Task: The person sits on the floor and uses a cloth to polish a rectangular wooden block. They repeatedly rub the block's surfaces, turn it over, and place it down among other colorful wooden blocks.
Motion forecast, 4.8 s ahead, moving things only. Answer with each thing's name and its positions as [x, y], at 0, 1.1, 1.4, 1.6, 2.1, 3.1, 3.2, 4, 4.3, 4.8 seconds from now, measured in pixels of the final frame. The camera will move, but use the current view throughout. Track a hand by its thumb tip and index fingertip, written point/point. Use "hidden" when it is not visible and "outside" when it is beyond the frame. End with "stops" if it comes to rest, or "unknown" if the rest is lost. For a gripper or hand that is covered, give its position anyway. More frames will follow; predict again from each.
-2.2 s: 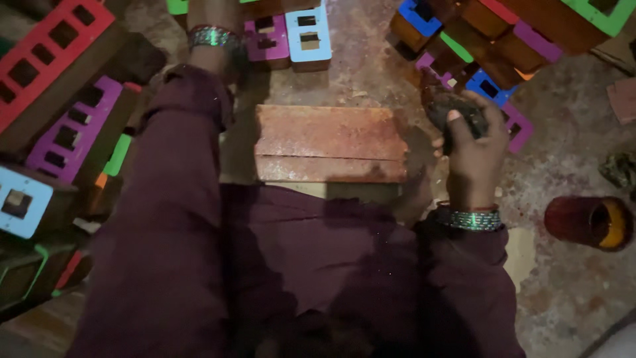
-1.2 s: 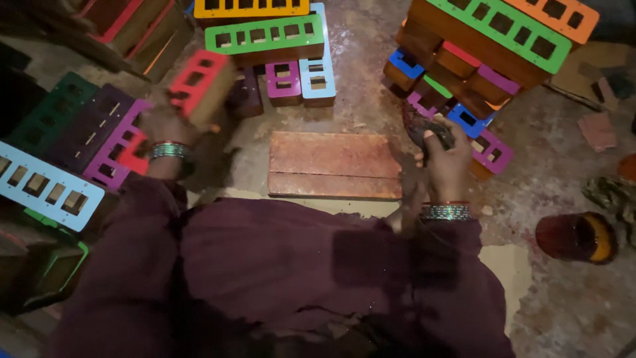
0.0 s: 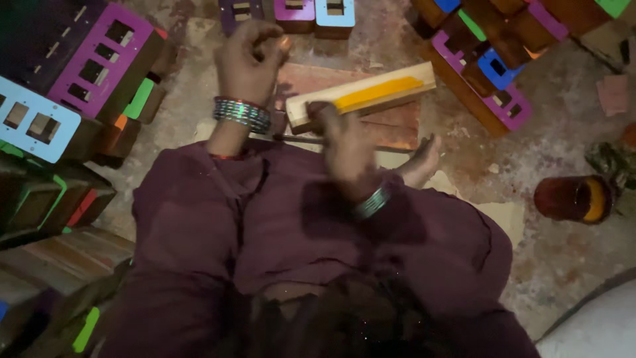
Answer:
wooden box with red slotted top: [360, 97] [358, 87] [344, 89] [348, 87] [333, 87] [245, 108] [245, 104] [343, 68] [353, 65] [354, 61]
dark stained polishing cloth: [322, 114] [325, 98] [422, 84] [378, 82] [439, 80] [362, 98] [371, 112] [425, 87] [468, 68] [463, 80]
left hand: [286, 43]/[277, 32] [311, 42]/[300, 32] [312, 49]/[302, 36] [311, 47]/[302, 34] [313, 46]/[303, 33] [331, 90]/[342, 42] [332, 85]/[332, 25] [384, 108]/[341, 19] [381, 107]/[333, 16] [374, 105]/[329, 17]
right hand: [340, 129]/[335, 107] [339, 113]/[338, 88] [421, 81]/[417, 69] [380, 105]/[379, 79] [431, 85]/[429, 69] [366, 108]/[369, 87] [375, 113]/[373, 91] [446, 98]/[446, 72] [470, 86]/[477, 43] [455, 77]/[464, 52]

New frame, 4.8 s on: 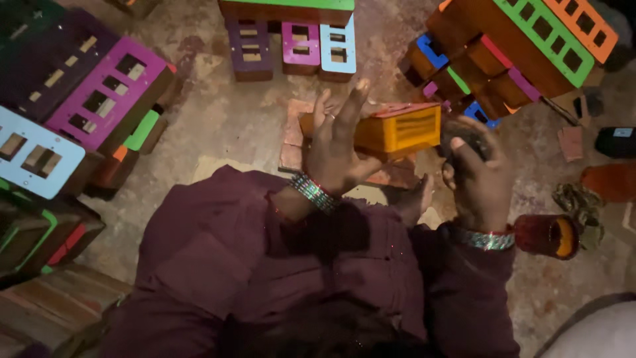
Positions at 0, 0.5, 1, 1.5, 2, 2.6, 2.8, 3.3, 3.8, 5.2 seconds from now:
wooden box with red slotted top: [388, 131] [361, 80] [422, 127] [386, 141] [379, 137] [381, 137] [381, 138] [374, 137] [366, 134] [318, 133]
dark stained polishing cloth: [465, 139] [512, 145] [547, 159] [385, 144] [387, 138] [359, 131] [455, 134] [450, 123] [422, 133] [394, 133]
left hand: [387, 157]/[359, 86] [377, 105]/[346, 1] [409, 150]/[428, 77] [338, 167]/[308, 97] [333, 160]/[304, 83] [336, 165]/[307, 88] [335, 162]/[307, 83] [317, 160]/[301, 83] [310, 155]/[301, 83] [324, 162]/[321, 95]
right hand: [459, 137]/[465, 115] [508, 154]/[522, 128] [536, 160]/[560, 133] [402, 180]/[407, 146] [403, 169]/[402, 137] [391, 156]/[389, 134] [442, 120]/[446, 112] [445, 126]/[444, 110] [421, 152]/[428, 131] [398, 138]/[405, 128]

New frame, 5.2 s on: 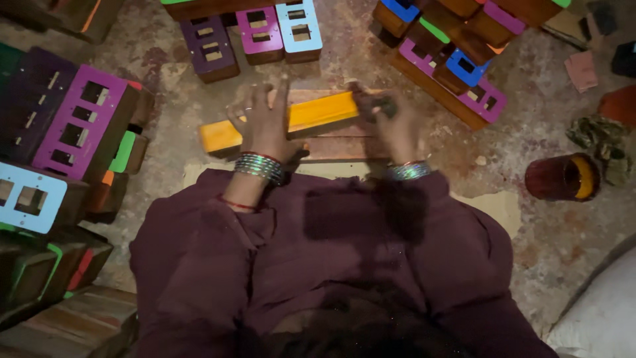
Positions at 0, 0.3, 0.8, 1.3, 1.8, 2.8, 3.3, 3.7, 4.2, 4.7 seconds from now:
wooden box with red slotted top: [290, 121] [227, 137] [345, 95] [342, 102] [342, 109] [292, 72] [293, 75] [292, 74] [293, 71] [311, 83]
dark stained polishing cloth: [373, 103] [339, 131] [364, 119] [370, 118] [407, 99] [416, 111] [407, 105] [406, 104] [401, 105] [380, 126]
left hand: [304, 149]/[284, 81] [296, 130]/[279, 100] [326, 126]/[305, 81] [331, 129]/[313, 87] [330, 136]/[315, 91] [299, 102]/[257, 71] [300, 105]/[256, 75] [297, 105]/[256, 73] [294, 105]/[256, 71] [303, 113]/[274, 77]
right hand: [378, 108]/[383, 96] [345, 136]/[340, 116] [402, 146]/[402, 114] [396, 136]/[397, 110] [414, 128]/[415, 96] [423, 123]/[429, 95] [412, 112]/[420, 89] [410, 110]/[413, 89] [405, 109]/[407, 91] [391, 141]/[404, 113]

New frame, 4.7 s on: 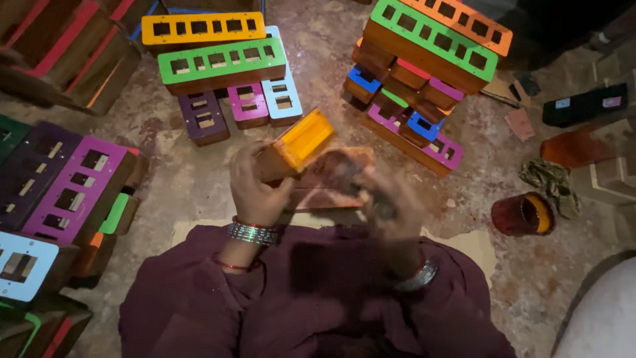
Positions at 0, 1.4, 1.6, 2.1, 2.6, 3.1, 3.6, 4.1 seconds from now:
wooden box with red slotted top: [295, 147] [350, 144] [326, 178] [323, 177] [321, 172] stops
dark stained polishing cloth: [356, 181] [442, 143] [404, 157] [347, 166] [386, 162] [326, 168] [406, 146] [439, 147]
left hand: [289, 173]/[263, 144] [330, 172]/[302, 101] [296, 204]/[263, 144] [297, 207]/[257, 148] [289, 202]/[253, 142] [295, 204]/[258, 142] [274, 205]/[260, 168] [251, 179]/[258, 156]
right hand: [367, 193]/[375, 170] [439, 151]/[451, 130] [405, 166]/[414, 140] [360, 174]/[356, 150] [387, 164]/[386, 152] [347, 178]/[346, 159] [409, 148]/[413, 136] [436, 151]/[444, 138]

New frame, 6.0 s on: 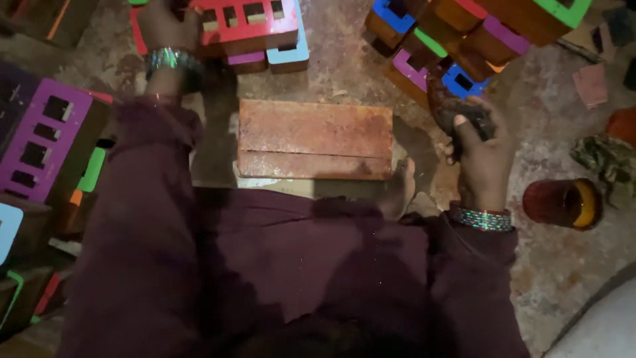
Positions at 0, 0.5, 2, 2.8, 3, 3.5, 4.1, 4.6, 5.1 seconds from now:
dark stained polishing cloth: [459, 111] [447, 110] [421, 119] [417, 118] [410, 115] [394, 113] stops
right hand: [459, 120]/[471, 99] [445, 115]/[455, 98] [424, 125]/[431, 107] [420, 123]/[427, 106] [413, 123]/[419, 107] [401, 122]/[413, 105] [403, 124]/[415, 105] [405, 126]/[415, 105] [404, 120]/[408, 106]

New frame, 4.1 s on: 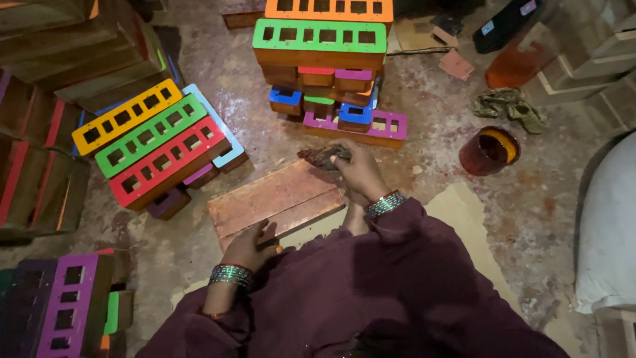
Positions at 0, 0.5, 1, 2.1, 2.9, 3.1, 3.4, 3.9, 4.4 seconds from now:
left hand: [279, 250]/[266, 220] [279, 251]/[266, 221] [288, 247]/[275, 222] stops

